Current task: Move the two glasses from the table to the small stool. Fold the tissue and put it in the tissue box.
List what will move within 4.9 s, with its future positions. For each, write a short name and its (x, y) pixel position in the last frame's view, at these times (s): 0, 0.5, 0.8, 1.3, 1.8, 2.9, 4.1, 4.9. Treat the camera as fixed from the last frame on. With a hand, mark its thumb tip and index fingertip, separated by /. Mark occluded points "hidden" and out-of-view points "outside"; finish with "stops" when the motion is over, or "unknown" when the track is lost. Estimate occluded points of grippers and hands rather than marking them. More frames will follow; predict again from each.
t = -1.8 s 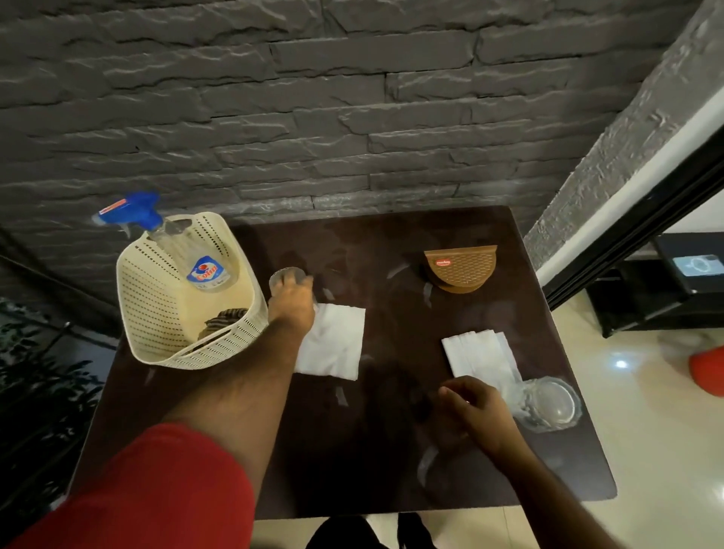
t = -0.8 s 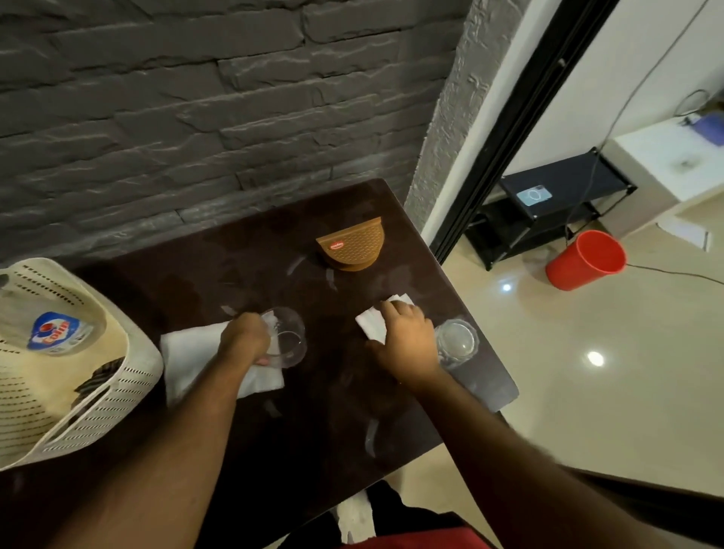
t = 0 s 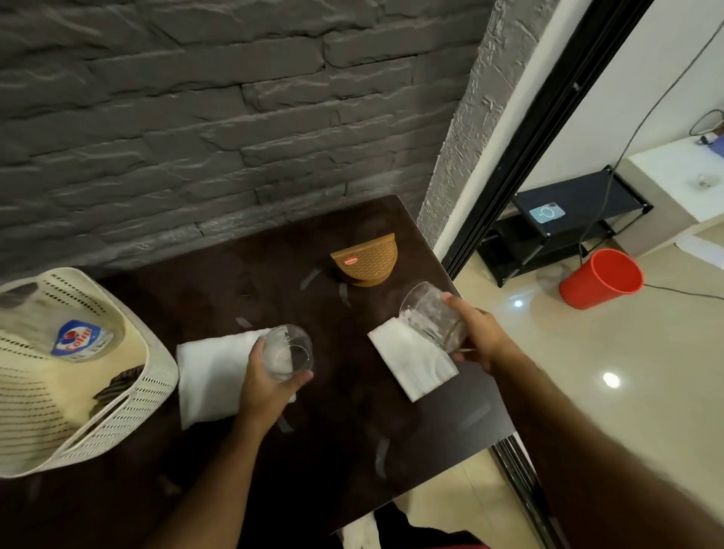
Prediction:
clear crosshatched drinking glass: (286, 352) (284, 346) (260, 370) outside hidden outside hidden hidden
clear faceted drinking glass: (433, 316) (400, 328) (373, 334) outside outside outside outside hidden
left hand: (309, 371)/(269, 340) (310, 360)/(268, 336) (290, 367)/(236, 354) outside outside outside outside (218, 399)/(204, 384)
right hand: (443, 296)/(442, 318) (396, 341)/(395, 327) (368, 361)/(364, 320) (191, 542)/(184, 446) outside outside (139, 503)/(139, 466) (312, 387)/(320, 368)

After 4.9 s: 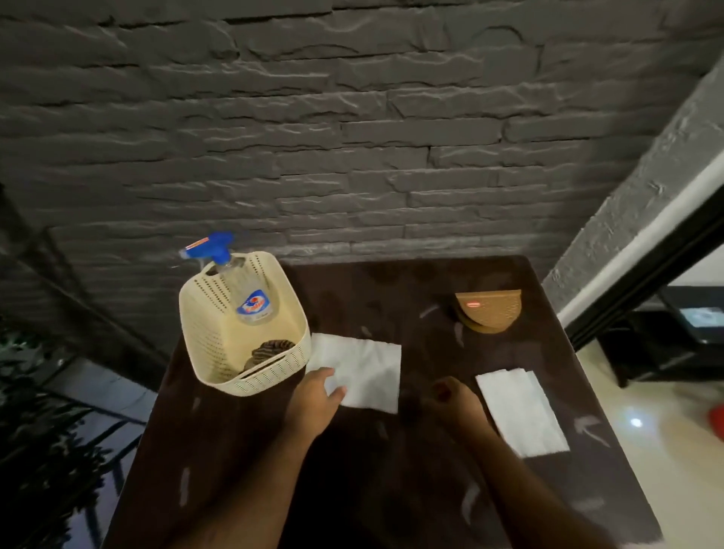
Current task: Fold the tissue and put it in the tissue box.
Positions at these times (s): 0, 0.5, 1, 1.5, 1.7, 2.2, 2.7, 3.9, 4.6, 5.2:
wide white tissue: (359, 371) (352, 370) (376, 377) (395, 382) (395, 382) (396, 383) (396, 383) (370, 386) stops
narrow folded white tissue: (521, 412) (521, 412) (521, 412) (521, 412) (521, 412) (520, 409) (495, 380) (416, 376) (417, 381) (414, 369)
left hand: (344, 383)/(333, 368) (330, 397)/(321, 386) (348, 404)/(342, 393) (376, 420)/(373, 396) (371, 419)/(368, 399) (487, 409)/(477, 400) (440, 384)/(436, 384) (357, 407)/(340, 406) (356, 406)/(339, 405) (347, 397)/(343, 402)
right hand: (422, 403)/(431, 389) (370, 391)/(383, 390) (410, 395)/(414, 391) (444, 402)/(448, 381) (438, 411)/(435, 390) (530, 414)/(560, 407) (491, 374)/(493, 371) (417, 387)/(426, 383) (425, 396)/(427, 397) (415, 390)/(417, 374)

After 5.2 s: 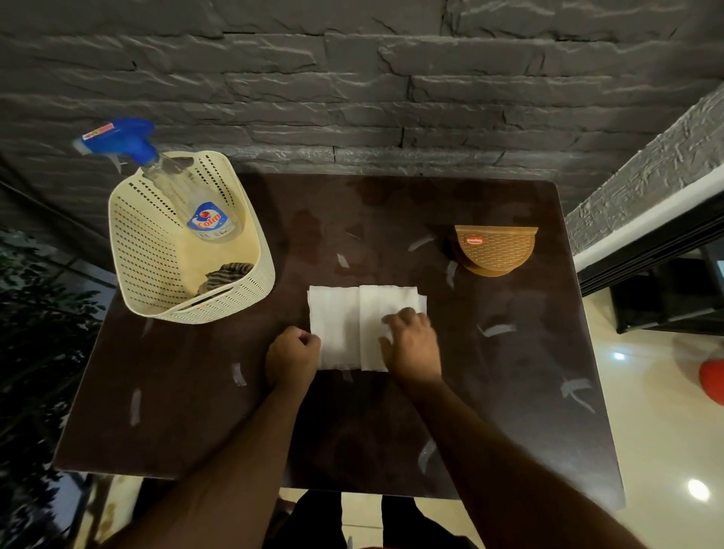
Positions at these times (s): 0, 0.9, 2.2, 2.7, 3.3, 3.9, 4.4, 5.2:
wide white tissue: (337, 327) (400, 308) (413, 331) (413, 331) (413, 331) (420, 309) (392, 278) (384, 245)
narrow folded white tissue: (387, 315) (426, 306) hidden hidden hidden hidden hidden hidden
brown woven tissue holder: (496, 249) (496, 249) (505, 243) (449, 237) (392, 249) stops
left hand: (311, 335)/(307, 339) (411, 334)/(410, 330) (470, 266)/(480, 221) (419, 240)/(424, 233) (344, 278)/(340, 288) (408, 307)/(405, 295) (395, 298)/(372, 247) (364, 245)/(366, 243)
right hand: (387, 335)/(392, 318) (416, 321)/(414, 334) (507, 270)/(511, 227) (461, 246)/(455, 236) (453, 267)/(451, 273) (420, 314)/(422, 301) (415, 283)/(414, 274) (410, 247)/(407, 237)

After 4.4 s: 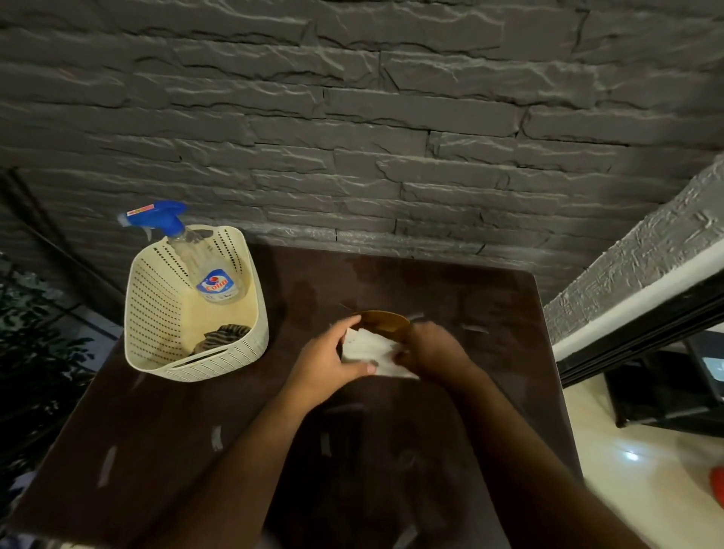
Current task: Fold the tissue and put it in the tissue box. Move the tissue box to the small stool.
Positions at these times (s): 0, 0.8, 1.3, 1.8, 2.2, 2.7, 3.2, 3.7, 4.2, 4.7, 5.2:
wide white tissue: (374, 352) (371, 320) (375, 320) (377, 321) (374, 324) (373, 323) (378, 321) (358, 343) (180, 472) outside outside
brown woven tissue holder: (384, 320) (384, 320) (384, 320) (384, 320) (384, 320) (384, 320) (376, 326) (359, 365) outside outside outside
left hand: (375, 371)/(359, 321) (353, 318)/(355, 316) (356, 313)/(351, 322) (354, 315)/(352, 307) (351, 329)/(358, 318) (348, 320)/(351, 316) (360, 342)/(356, 299) (335, 362)/(333, 331) (172, 498)/(160, 464) outside outside
right hand: (397, 358)/(397, 349) (396, 323)/(394, 314) (396, 315)/(396, 317) (404, 311)/(408, 312) (402, 326)/(395, 318) (406, 322)/(397, 317) (394, 337)/(397, 303) (384, 348)/(378, 323) (221, 458)/(206, 428) outside outside

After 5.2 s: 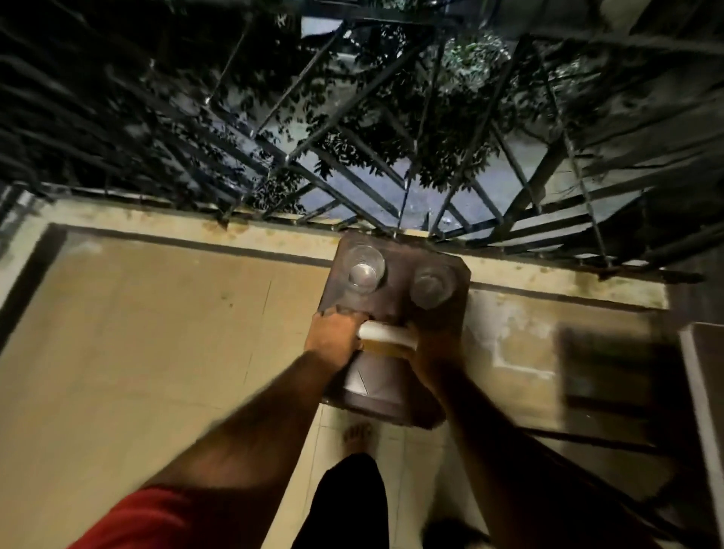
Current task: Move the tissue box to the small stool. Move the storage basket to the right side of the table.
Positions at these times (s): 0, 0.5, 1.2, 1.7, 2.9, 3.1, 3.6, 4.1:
left hand: (362, 339)/(368, 313) (371, 348)/(371, 304) outside outside outside outside outside outside
right hand: (398, 347)/(412, 323) (397, 353)/(412, 313) outside unknown

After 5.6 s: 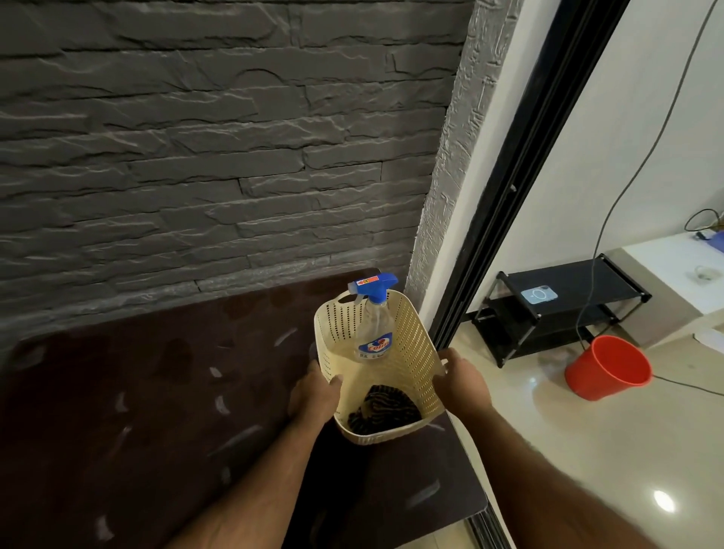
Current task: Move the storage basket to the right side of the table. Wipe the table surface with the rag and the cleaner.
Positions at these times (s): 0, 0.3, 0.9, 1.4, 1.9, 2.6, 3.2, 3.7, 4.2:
cream plastic storage basket: (378, 369) (376, 367) (386, 356) stops
dark striped rag: (384, 410) (384, 410) (375, 409) (351, 364) (310, 359) (239, 366) (51, 428) outside outside
spray cleaner bottle with blue nozzle: (373, 327) (373, 327) (373, 327) (373, 327) (373, 327) (351, 324) (73, 454) outside outside
left hand: (337, 376)/(320, 366) (322, 354)/(314, 345) (283, 373)/(283, 365) (363, 381)/(335, 341) (317, 356)/(309, 338) (251, 359)/(238, 343) (83, 413)/(70, 395) outside outside
right hand: (436, 376)/(437, 361) (384, 367)/(385, 358) (376, 399)/(376, 387) (359, 341)/(359, 338) (380, 316)/(397, 298) (356, 282)/(367, 282) (129, 343)/(129, 340) outside outside

